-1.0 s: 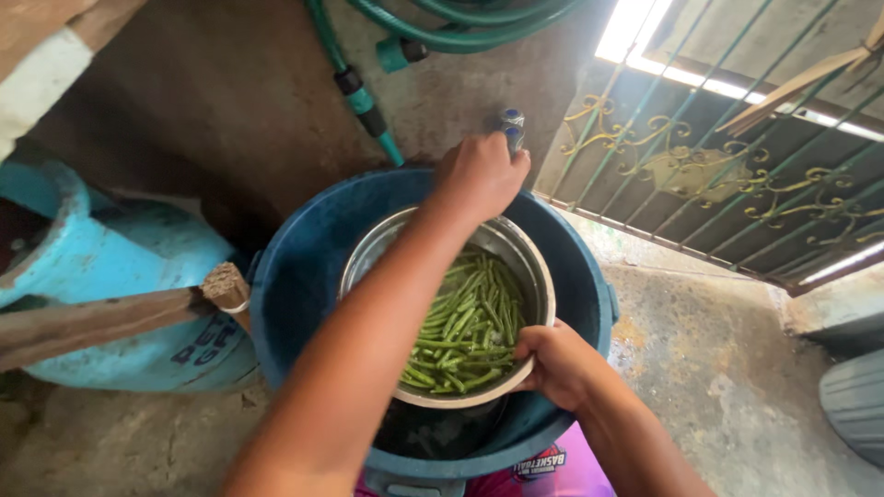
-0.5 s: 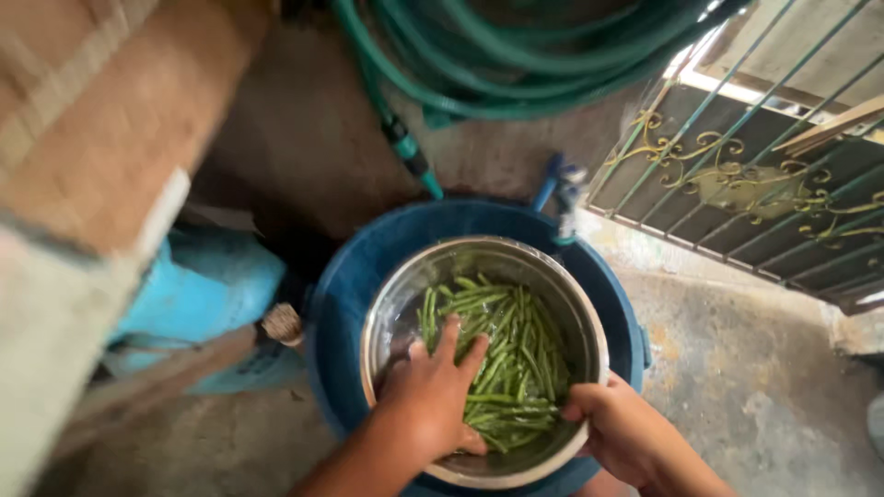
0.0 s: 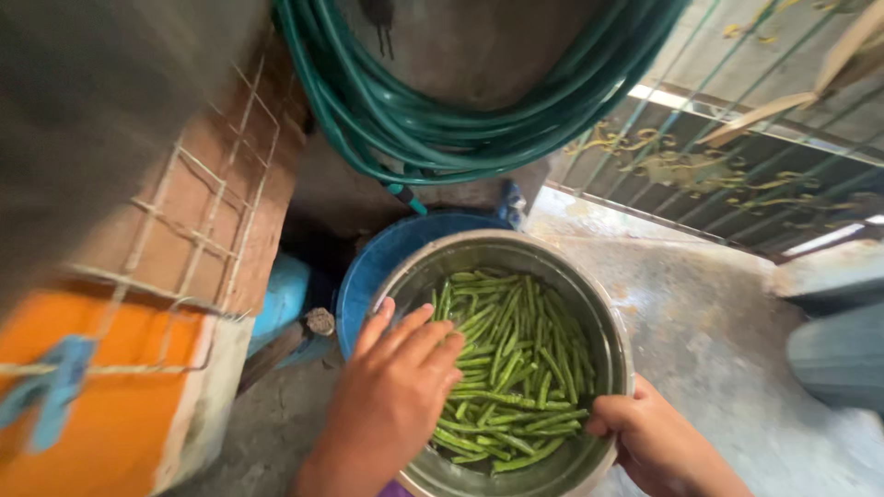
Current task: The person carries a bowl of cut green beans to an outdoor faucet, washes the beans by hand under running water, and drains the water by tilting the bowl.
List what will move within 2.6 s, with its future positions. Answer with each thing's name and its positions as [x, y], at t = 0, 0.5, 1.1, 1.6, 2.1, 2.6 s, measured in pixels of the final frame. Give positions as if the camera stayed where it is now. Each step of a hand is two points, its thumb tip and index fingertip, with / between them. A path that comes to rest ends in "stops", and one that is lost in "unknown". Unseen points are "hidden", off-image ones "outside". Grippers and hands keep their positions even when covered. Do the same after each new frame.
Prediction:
steel bowl of cut green beans: [500, 367] [473, 441] outside outside outside outside
left hand: [454, 379]/[457, 342] outside/[382, 474] outside outside outside outside
right hand: [592, 419]/[579, 398] [599, 436]/[583, 411] outside outside outside outside

